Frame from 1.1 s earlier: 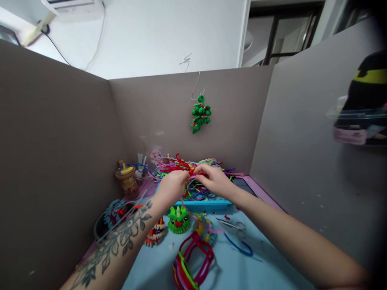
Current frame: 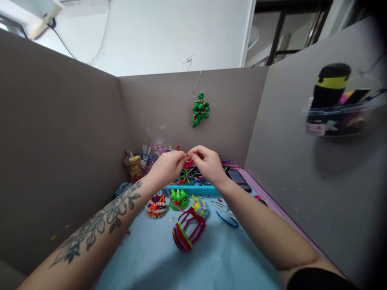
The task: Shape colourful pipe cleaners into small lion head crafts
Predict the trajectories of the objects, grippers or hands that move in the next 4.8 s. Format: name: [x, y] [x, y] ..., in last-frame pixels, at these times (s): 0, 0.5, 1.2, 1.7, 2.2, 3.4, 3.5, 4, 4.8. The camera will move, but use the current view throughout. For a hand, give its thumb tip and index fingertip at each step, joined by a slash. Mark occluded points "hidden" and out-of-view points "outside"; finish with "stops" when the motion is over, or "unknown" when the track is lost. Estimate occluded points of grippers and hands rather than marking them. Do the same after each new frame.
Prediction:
pink pipe cleaner: [187, 156] [200, 192] [211, 240] [204, 220] [200, 221] [213, 214] [215, 214] [213, 223] [234, 236]
left hand: [187, 160]/[187, 164] [161, 204]/[158, 208] [180, 214]/[183, 210] [184, 221]/[186, 220] [183, 222]/[185, 223] [184, 230]/[188, 233] [186, 232]/[188, 236] [180, 250]/[186, 230] [183, 245]/[186, 227]
right hand: [190, 155]/[187, 157] [239, 187]/[235, 189] [207, 213]/[201, 213] [203, 221]/[199, 219] [201, 225]/[197, 226] [222, 217]/[215, 215] [224, 216]/[217, 213] [222, 216]/[216, 220] [192, 244]/[185, 242]

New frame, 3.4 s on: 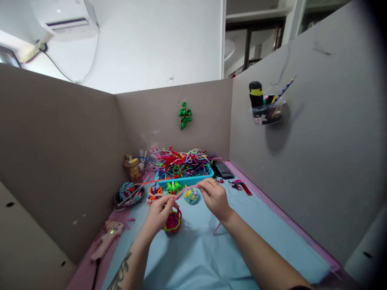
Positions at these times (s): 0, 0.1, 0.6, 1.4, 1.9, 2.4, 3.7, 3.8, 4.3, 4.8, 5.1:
pink pipe cleaner: [195, 187] [196, 186] [194, 191] [209, 198] [210, 197] [209, 183] [217, 199] [217, 199] [206, 192] [210, 192] [210, 190]
red woven pipe cleaner frame: [173, 220] [173, 220] [173, 220] [173, 220] [168, 217] [187, 196] [176, 192] [177, 192] stops
left hand: [175, 199]/[179, 203] [176, 199]/[179, 205] [172, 206]/[176, 198] [175, 209]/[177, 198] [167, 229]/[159, 202] [175, 196]/[172, 186] [180, 201]/[169, 189] stops
right hand: [200, 187]/[196, 187] [202, 186]/[197, 186] [201, 187]/[198, 191] [181, 208]/[177, 207] [179, 220]/[177, 222] [192, 180]/[193, 185] [187, 197]/[184, 197] [186, 198]/[183, 197] [183, 202]/[182, 202] [181, 199]/[182, 199] [181, 202]/[185, 203]

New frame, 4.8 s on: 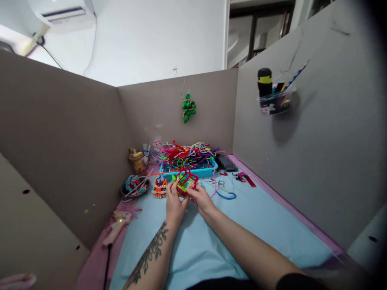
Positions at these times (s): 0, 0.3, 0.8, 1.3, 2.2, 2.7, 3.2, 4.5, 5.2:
pink pipe cleaner: [215, 182] [215, 180] [214, 184] [225, 185] [156, 235] [156, 238] [142, 222] [142, 176] [149, 174]
red woven pipe cleaner frame: [186, 182] [186, 183] [186, 183] [185, 186] [178, 184] [186, 185] [189, 186] [180, 185] [179, 184]
bent blue pipe cleaner: [227, 197] [227, 197] [227, 197] [227, 197] [227, 197] [227, 197] [227, 197] [224, 220] [194, 191]
left hand: [187, 194]/[178, 181] [186, 193]/[177, 181] [188, 195]/[179, 183] [186, 197]/[184, 194] [180, 191]/[178, 191] [189, 195]/[187, 192] [181, 190]/[181, 190] [179, 188]/[173, 189] [178, 188]/[172, 189]
right hand: [187, 189]/[187, 189] [187, 192]/[190, 193] [191, 190]/[193, 195] [192, 194]/[192, 197] [180, 215]/[168, 212] [189, 191]/[188, 191] [190, 190]/[190, 192] [229, 219]/[222, 216] [201, 189]/[195, 184]

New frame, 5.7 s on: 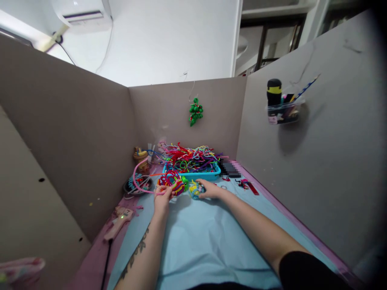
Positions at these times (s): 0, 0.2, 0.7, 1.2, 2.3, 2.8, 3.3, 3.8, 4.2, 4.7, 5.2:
pink pipe cleaner: [134, 172] [134, 173] [133, 175] [133, 173] [175, 177] [193, 200] [173, 172] [160, 191] [162, 181] [161, 182] [154, 186]
red woven pipe cleaner frame: [174, 184] [174, 184] [171, 183] [172, 183] [187, 188] [187, 188] [190, 186] [188, 186] [187, 188] [189, 189] [183, 188]
yellow and blue lion head craft: [196, 188] [195, 188] [193, 186] [195, 184] [201, 182] stops
left hand: [173, 185]/[166, 188] [173, 185]/[166, 188] [172, 185]/[165, 187] [172, 185]/[165, 187] [190, 195]/[183, 193] [188, 197]/[182, 194] [188, 196]/[190, 194] [188, 196]/[189, 193] [189, 195]/[189, 195] [191, 196]/[188, 193] [191, 194]/[189, 197]
right hand: [200, 197]/[195, 181] [199, 193]/[202, 190] [195, 193]/[194, 183] [197, 188]/[196, 178] [191, 196]/[190, 197] [190, 198]/[190, 199] [191, 195]/[192, 196] [193, 196]/[189, 195] [194, 193]/[194, 189] [194, 194]/[195, 194] [191, 198]/[189, 198]

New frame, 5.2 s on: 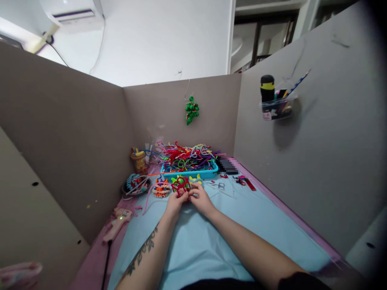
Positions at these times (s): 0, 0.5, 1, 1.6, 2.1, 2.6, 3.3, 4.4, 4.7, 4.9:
pink pipe cleaner: [152, 186] [157, 183] [163, 177] [162, 181] [188, 175] [181, 168] [168, 179] stops
red woven pipe cleaner frame: [181, 188] [186, 188] [187, 188] [187, 187] [177, 186] [186, 186] [190, 186] stops
left hand: [189, 193]/[188, 196] [186, 192]/[184, 188] [186, 195]/[187, 196] [185, 196]/[187, 197] [177, 191]/[178, 195] [185, 191]/[184, 196] [188, 193]/[188, 194] [189, 193]/[184, 197] [189, 192]/[183, 195] [188, 192]/[182, 194]
right hand: [190, 197]/[188, 197] [189, 195]/[191, 195] [190, 193]/[193, 193] [189, 192]/[189, 193] [197, 193]/[196, 195] [201, 183]/[196, 183] [191, 192]/[193, 196] [194, 190]/[196, 192] stops

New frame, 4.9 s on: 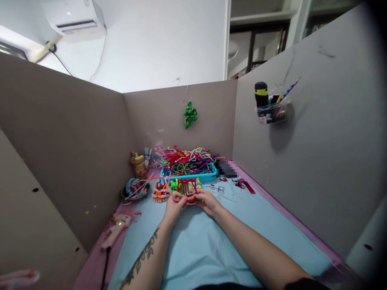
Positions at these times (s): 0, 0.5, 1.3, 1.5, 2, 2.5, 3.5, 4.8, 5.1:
pink pipe cleaner: [169, 184] [169, 189] [173, 191] [174, 192] [186, 194] [178, 195] [178, 193] [171, 192] [173, 193]
left hand: [187, 196]/[181, 198] [186, 196]/[178, 193] [190, 197]/[186, 196] [190, 197]/[190, 195] [188, 195]/[186, 197] [186, 197]/[185, 197] [191, 203]/[188, 203] [189, 199]/[185, 195] [189, 198]/[185, 196]

